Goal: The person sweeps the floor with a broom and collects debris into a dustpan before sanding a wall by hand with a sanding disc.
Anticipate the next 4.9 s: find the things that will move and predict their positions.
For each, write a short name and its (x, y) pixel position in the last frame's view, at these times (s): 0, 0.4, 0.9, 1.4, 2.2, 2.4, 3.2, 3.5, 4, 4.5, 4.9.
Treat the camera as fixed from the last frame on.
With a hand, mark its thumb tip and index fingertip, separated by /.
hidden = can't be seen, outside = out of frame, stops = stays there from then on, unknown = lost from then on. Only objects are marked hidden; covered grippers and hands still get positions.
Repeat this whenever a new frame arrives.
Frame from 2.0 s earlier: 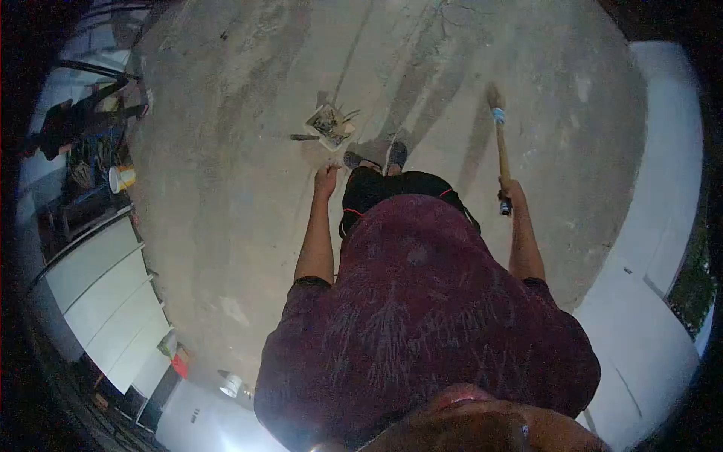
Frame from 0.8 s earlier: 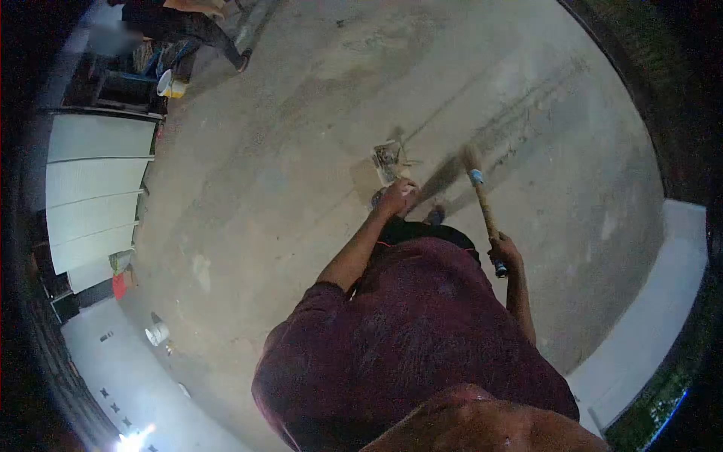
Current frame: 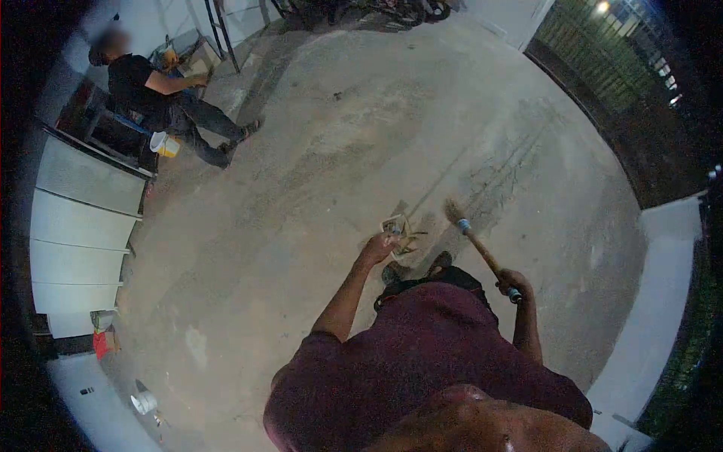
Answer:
straw broom with wooden handle and blue bands: (478, 245) (473, 233) (469, 235) (486, 216) (487, 213) (471, 227) (455, 251) (417, 265) (414, 267) (385, 245) (344, 192)
beige long-handled dustpan: (396, 234) (398, 237) (407, 237) (414, 220) (402, 232) (396, 234) (377, 232) (377, 234) (355, 244) (326, 262) (316, 268)
left hand: (398, 244)/(395, 238) (388, 250)/(383, 247) (393, 253)/(386, 247) (420, 243)/(413, 241) (403, 273)/(398, 278) (396, 263)/(383, 263) (396, 246)/(391, 242) (396, 253)/(394, 250) (359, 268)/(359, 265) (340, 275)/(343, 274) (329, 273)/(329, 275)
right hand: (498, 274)/(497, 276) (473, 253)/(476, 257) (486, 263)/(489, 264) (497, 244)/(497, 242) (509, 242)/(508, 237) (495, 255)/(494, 250) (476, 284)/(481, 277) (452, 291)/(453, 289) (472, 297)/(470, 285) (450, 245)/(448, 235) (388, 177)/(385, 177)

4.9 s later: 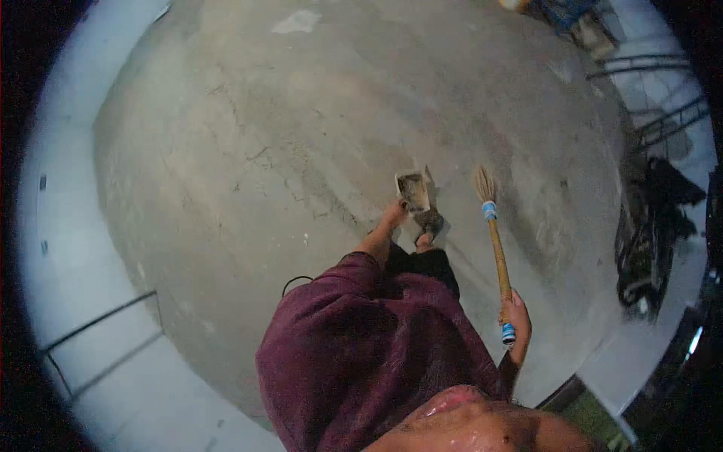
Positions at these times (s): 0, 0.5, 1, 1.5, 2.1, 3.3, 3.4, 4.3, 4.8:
straw broom with wooden handle and blue bands: (496, 246) (493, 222) (466, 250) (467, 225) (403, 246) (408, 166) (415, 147) (492, 227) (452, 285)
beige long-handled dustpan: (413, 191) (423, 205) (401, 204) (383, 208) (347, 215) (347, 197) (349, 190) (340, 211) (352, 216)
left hand: (409, 206)/(406, 204) (413, 219)/(412, 216) (402, 218)/(400, 217) (376, 228)/(375, 225) (346, 233)/(346, 231) (333, 215)/(333, 216) (331, 214)/(331, 214) (314, 226)/(315, 224) (315, 229)/(316, 227)
right hand: (504, 296)/(504, 289) (501, 258)/(502, 253) (498, 293)/(496, 285) (477, 264)/(481, 251) (438, 279)/(439, 275) (449, 172)/(445, 170) (459, 161)/(451, 159) (503, 231)/(494, 234) (461, 290)/(458, 289)

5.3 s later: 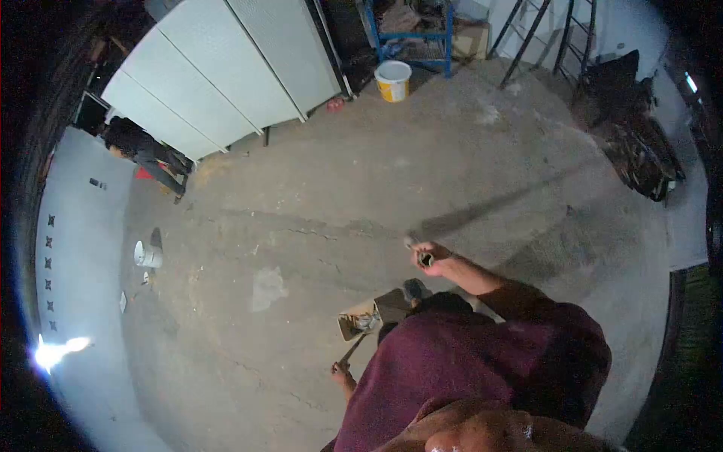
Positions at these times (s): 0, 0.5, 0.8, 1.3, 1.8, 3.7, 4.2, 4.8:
straw broom with wooden handle and blue bands: (416, 250) (372, 230) (379, 247) (377, 280) (344, 258) (248, 333) (243, 244) (235, 225)
beige long-handled dustpan: (359, 321) (330, 308) (316, 302) (302, 263) (302, 257) (283, 295) (276, 242) (274, 242)
left hand: (332, 359)/(333, 360) (314, 329)/(313, 330) (293, 310)/(293, 311) (286, 297)/(286, 295) (280, 289)/(279, 287) (251, 296)/(257, 294) (256, 260)/(260, 256) (232, 235)/(235, 233)
right hand: (419, 243)/(419, 247) (387, 241)/(387, 248) (381, 256)/(378, 262) (377, 280)/(375, 282) (349, 267)/(346, 275) (249, 343)/(240, 342) (244, 231)/(234, 235) (233, 217)/(226, 217)

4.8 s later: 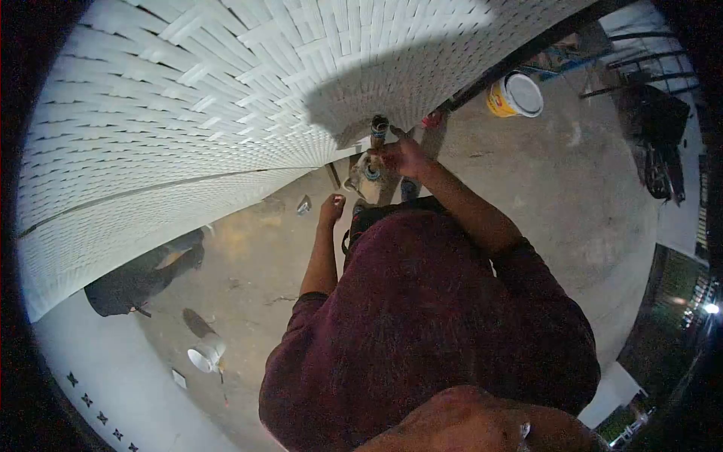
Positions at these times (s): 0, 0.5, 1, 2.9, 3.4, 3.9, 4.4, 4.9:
straw broom with wooden handle and blue bands: (375, 153) (390, 142) stops
left hand: (345, 198)/(340, 198) (351, 183)/(333, 166) (396, 275)/(413, 252) unknown
right hand: (393, 123)/(371, 145) (397, 175)/(385, 184) (380, 295)/(381, 292) unknown

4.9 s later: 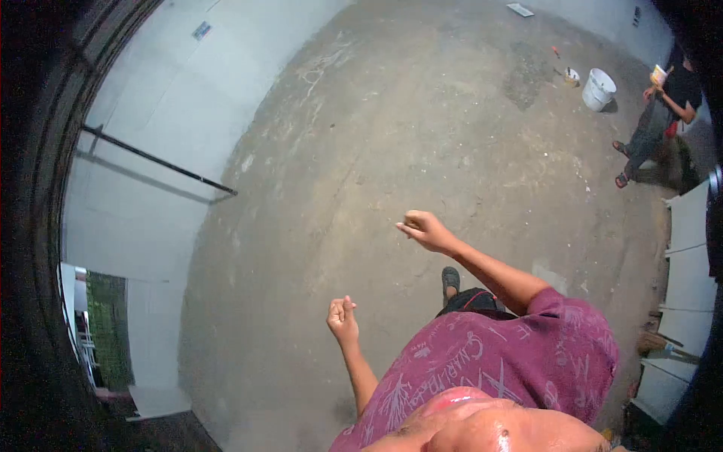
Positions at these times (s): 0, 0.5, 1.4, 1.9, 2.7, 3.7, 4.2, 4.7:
left hand: (349, 295)/(343, 314) (352, 193)/(354, 208) (377, 46)/(374, 50) (378, 15)/(378, 18) outside outside outside outside
right hand: (398, 226)/(417, 226) (404, 147)/(418, 152) (455, 60)/(457, 64) outside outside/(458, 2) outside outside outside

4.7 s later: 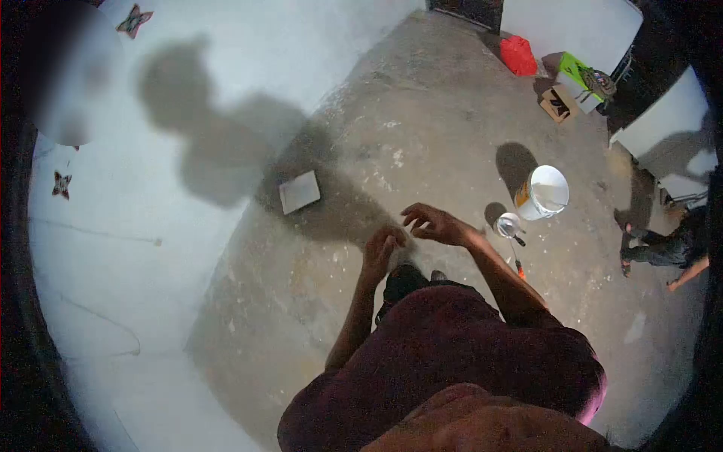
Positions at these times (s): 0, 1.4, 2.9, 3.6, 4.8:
left hand: (396, 236)/(401, 236) outside/(438, 3) outside unknown
right hand: (411, 227)/(406, 216) (442, 10)/(446, 14) outside (556, 45)/(553, 48) (586, 46)/(584, 49)

